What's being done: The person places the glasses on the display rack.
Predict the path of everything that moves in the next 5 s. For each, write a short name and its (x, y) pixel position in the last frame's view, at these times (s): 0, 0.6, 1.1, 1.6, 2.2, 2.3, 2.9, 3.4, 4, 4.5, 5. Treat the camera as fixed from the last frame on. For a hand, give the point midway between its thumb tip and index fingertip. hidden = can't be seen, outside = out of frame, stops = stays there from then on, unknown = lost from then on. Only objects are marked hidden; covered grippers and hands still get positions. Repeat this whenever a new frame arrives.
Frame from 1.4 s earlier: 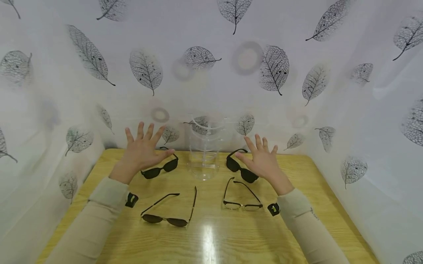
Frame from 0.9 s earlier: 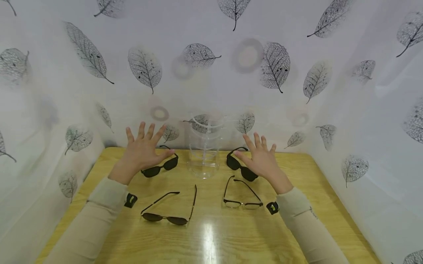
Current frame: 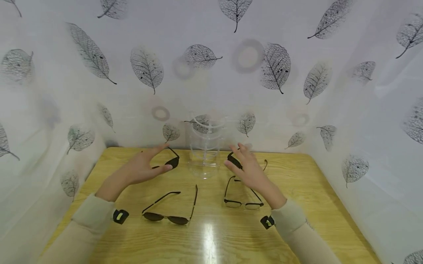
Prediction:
thin metal-framed aviator sunglasses: (166, 216) (166, 216) (166, 216) (166, 216) (166, 216) (166, 216) (166, 217) (168, 217) (176, 207) (187, 198) (192, 192)
left hand: (169, 156) (160, 172) (154, 188) (152, 198) (151, 204) (151, 205) (151, 207) (152, 206) (158, 198) (167, 189) (172, 185)
right hand: (227, 154) (212, 170) (200, 191) (195, 202) (192, 210) (191, 211) (189, 213) (188, 216) (197, 207) (207, 196) (212, 189)

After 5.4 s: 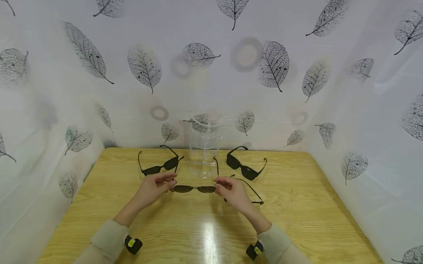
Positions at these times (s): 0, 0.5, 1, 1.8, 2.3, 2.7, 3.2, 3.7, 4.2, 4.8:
thin metal-framed aviator sunglasses: (195, 188) (200, 181) (202, 175) (204, 167) (204, 163) stops
left hand: (176, 180) (180, 174) (182, 168) (185, 160) (185, 156) stops
right hand: (215, 184) (218, 177) (220, 170) (221, 163) (221, 160) stops

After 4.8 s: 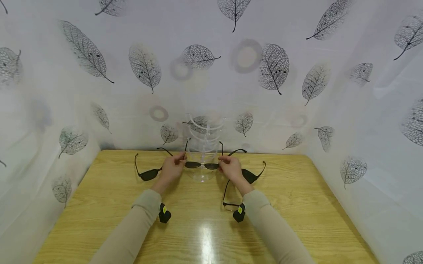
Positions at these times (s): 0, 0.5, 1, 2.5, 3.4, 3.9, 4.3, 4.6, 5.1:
left hand: (185, 156) (186, 156) (186, 157) (185, 159) (185, 158) (184, 157) (181, 162) (181, 168) (196, 178)
right hand: (219, 161) (219, 160) (219, 160) (219, 161) (218, 161) (221, 159) (228, 161) (238, 166) (252, 178)

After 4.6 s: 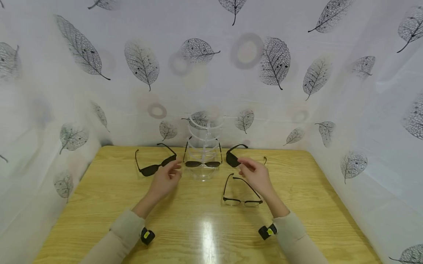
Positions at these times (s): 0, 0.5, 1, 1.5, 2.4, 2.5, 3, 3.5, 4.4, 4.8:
clear-lens half-rim eyeglasses: (243, 201) (243, 201) (243, 201) (243, 201) (243, 201) (243, 201) (243, 202) (242, 198) (235, 191) (231, 189)
left hand: (181, 166) (197, 176) (214, 186) (221, 190) (227, 197) (227, 198) (227, 198) (226, 196) (217, 190) (212, 190)
right hand: (239, 163) (252, 175) (257, 183) (258, 190) (256, 195) (256, 195) (256, 195) (255, 190) (248, 181) (244, 178)

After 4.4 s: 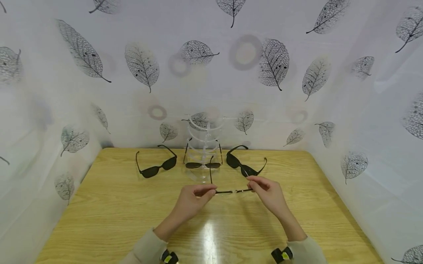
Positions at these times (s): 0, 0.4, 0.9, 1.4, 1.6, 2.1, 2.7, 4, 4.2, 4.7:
clear-lens half-rim eyeglasses: (235, 191) (231, 190) (224, 186) (218, 179) (216, 176) (213, 168) (209, 164) (206, 157) stops
left hand: (217, 191) (213, 191) (205, 186) (200, 178) (197, 174) (194, 165) (189, 160) (187, 153) stops
right hand: (248, 182) (244, 179) (238, 174) (233, 168) (231, 165) (229, 158) (225, 155) (221, 149) stops

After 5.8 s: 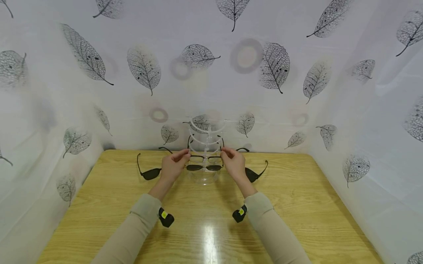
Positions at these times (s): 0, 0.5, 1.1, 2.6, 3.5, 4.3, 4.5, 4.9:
black thick-framed sunglasses: (247, 171) (247, 171) (247, 171) (247, 171) (247, 171) (239, 164) (242, 166) (245, 168)
left hand: (189, 152) (190, 153) (189, 153) (224, 173) (231, 165) (233, 157) (233, 158) (236, 160)
right hand: (221, 150) (221, 150) (222, 150) (260, 166) (262, 173) (258, 173) (260, 173) (266, 174)

